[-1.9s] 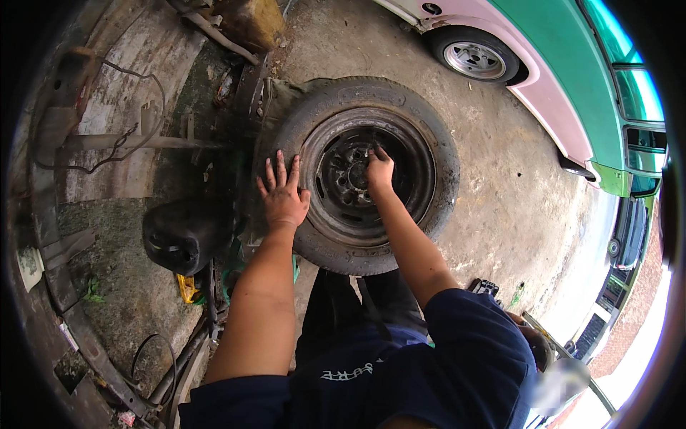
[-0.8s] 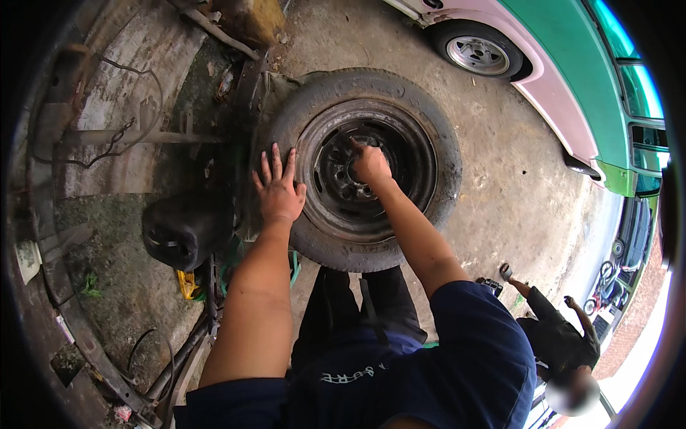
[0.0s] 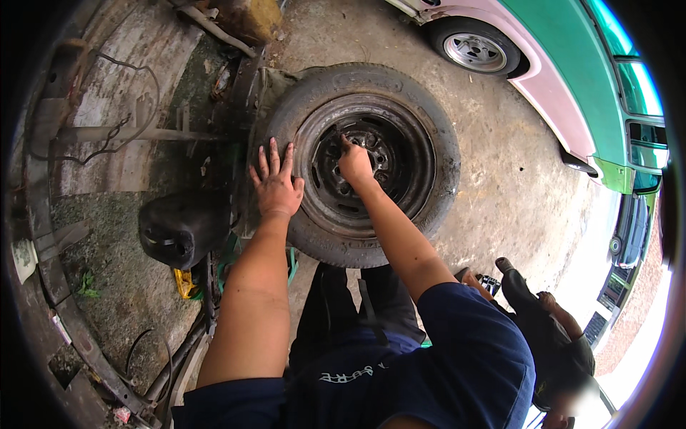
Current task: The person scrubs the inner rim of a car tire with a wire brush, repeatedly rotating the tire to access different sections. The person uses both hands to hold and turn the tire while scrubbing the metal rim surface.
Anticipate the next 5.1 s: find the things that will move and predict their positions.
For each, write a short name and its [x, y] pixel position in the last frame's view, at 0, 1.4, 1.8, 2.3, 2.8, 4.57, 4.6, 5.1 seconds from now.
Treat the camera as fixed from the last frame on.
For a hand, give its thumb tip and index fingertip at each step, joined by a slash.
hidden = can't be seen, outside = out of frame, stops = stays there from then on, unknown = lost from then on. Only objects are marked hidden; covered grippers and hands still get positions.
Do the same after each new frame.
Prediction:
small thin wire brush: [344, 139] [380, 131] [375, 127] [380, 133] [391, 151] [442, 212] [442, 212] [457, 174]
right hand: [348, 154]/[343, 138] [382, 142]/[381, 126] [378, 139]/[378, 124] [375, 143]/[378, 137] [388, 166]/[395, 154] [414, 207]/[435, 212] [414, 207]/[435, 212] [431, 176]/[450, 178]

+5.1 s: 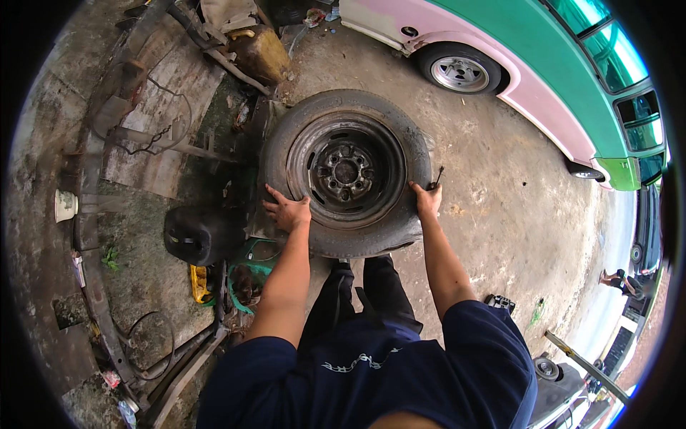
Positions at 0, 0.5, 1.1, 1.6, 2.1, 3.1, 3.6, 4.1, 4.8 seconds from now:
small thin wire brush: [437, 179] [425, 157] [340, 154] [344, 148] [337, 156] [332, 149] [335, 151] [339, 153] [333, 159]
left hand: [306, 197]/[264, 186] [309, 188]/[281, 165] [297, 171]/[279, 145] [297, 172]/[280, 146] unknown
right hand: [412, 182]/[433, 185] [408, 158]/[425, 156] [340, 157]/[342, 153] [344, 152]/[345, 148] [336, 161]/[336, 155] [332, 155]/[334, 151] [333, 155]/[335, 149] [337, 159]/[339, 153] [334, 162]/[334, 155]

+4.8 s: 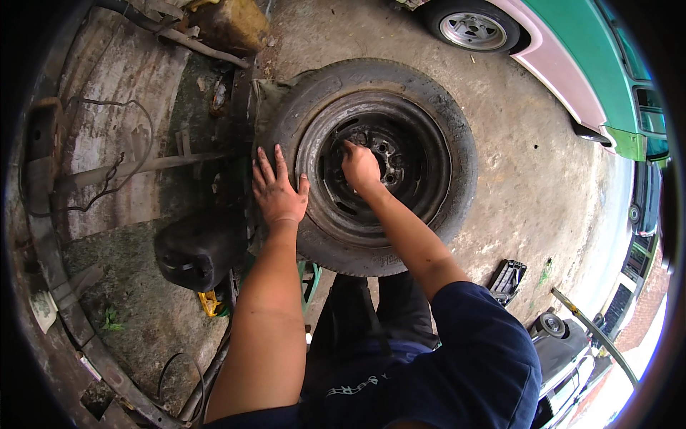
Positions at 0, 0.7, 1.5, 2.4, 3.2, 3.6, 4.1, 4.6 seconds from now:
small thin wire brush: [346, 146] [361, 128] [345, 139] [350, 138] [356, 133] [343, 142] [351, 137] [364, 130]
right hand: [348, 151]/[346, 141] [365, 139]/[361, 130] [349, 147]/[347, 136] [348, 143]/[348, 135] [355, 140]/[356, 131] [347, 147]/[346, 138] [353, 144]/[353, 135] [364, 132]/[367, 125]

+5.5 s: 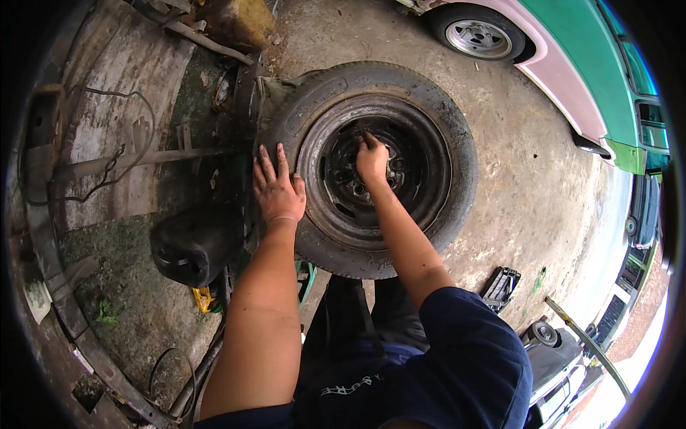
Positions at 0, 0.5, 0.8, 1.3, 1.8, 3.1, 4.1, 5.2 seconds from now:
small thin wire brush: [363, 136] [344, 146] [347, 142] [363, 136] [364, 136] [364, 135] [367, 130] [361, 138]
right hand: [359, 139]/[361, 133] [343, 146]/[347, 143] [345, 145]/[348, 140] [355, 139]/[359, 138] [360, 135]/[365, 134] [361, 135]/[367, 135] [367, 136]/[370, 129] [359, 138]/[363, 135]

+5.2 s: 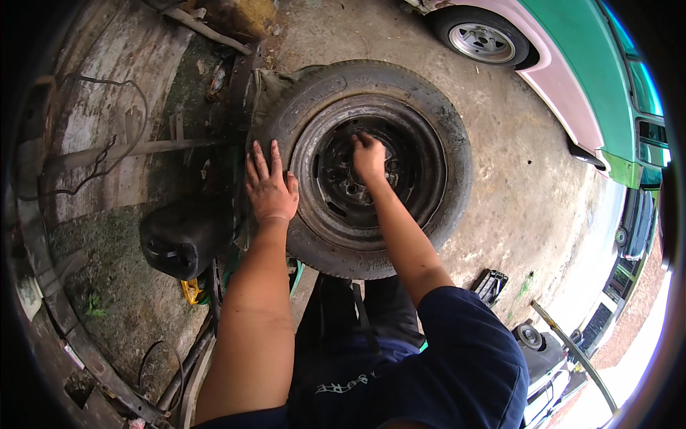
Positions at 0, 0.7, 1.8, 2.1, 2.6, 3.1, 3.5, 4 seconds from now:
small thin wire brush: [357, 136] [361, 133] [346, 151] [352, 148] [357, 132] [352, 132] [345, 137] [351, 135]
right hand: [355, 137]/[359, 133] [362, 141]/[364, 127] [336, 130]/[346, 132] [345, 133]/[343, 137] [357, 133]/[362, 127] [351, 135]/[353, 129] [345, 142]/[346, 135] [352, 140]/[350, 129]

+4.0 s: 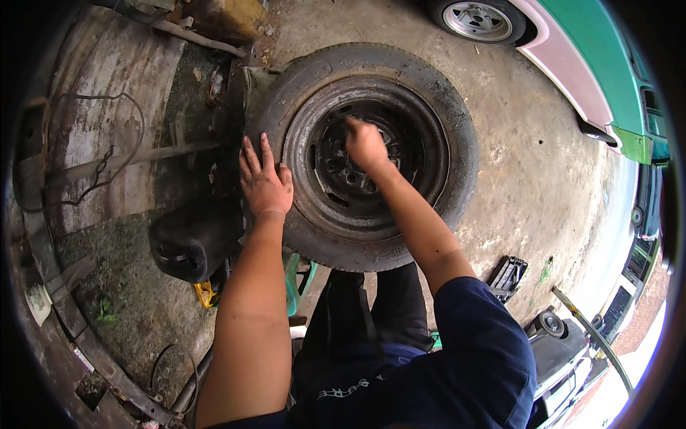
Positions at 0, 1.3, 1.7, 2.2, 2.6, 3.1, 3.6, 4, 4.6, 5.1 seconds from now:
small thin wire brush: [347, 122] [461, 169] [455, 160] [428, 158] [416, 173] [348, 235] [286, 284] [284, 272] stops
left hand: [282, 167]/[263, 136] [299, 179]/[272, 150] [295, 208]/[266, 185] [314, 253]/[293, 239] [297, 281]/[278, 269] [263, 317]/[251, 305] [247, 330]/[238, 321] [254, 314]/[247, 307] [274, 297]/[266, 296] [280, 294]/[272, 298]
right hand: [348, 127]/[346, 117] [465, 191]/[458, 168] [460, 174]/[450, 155] [434, 168]/[421, 153] [423, 179]/[406, 161] [363, 245]/[349, 227] [299, 292]/[290, 280] [295, 279]/[287, 269] [282, 269]/[277, 257] [287, 272]/[282, 257]

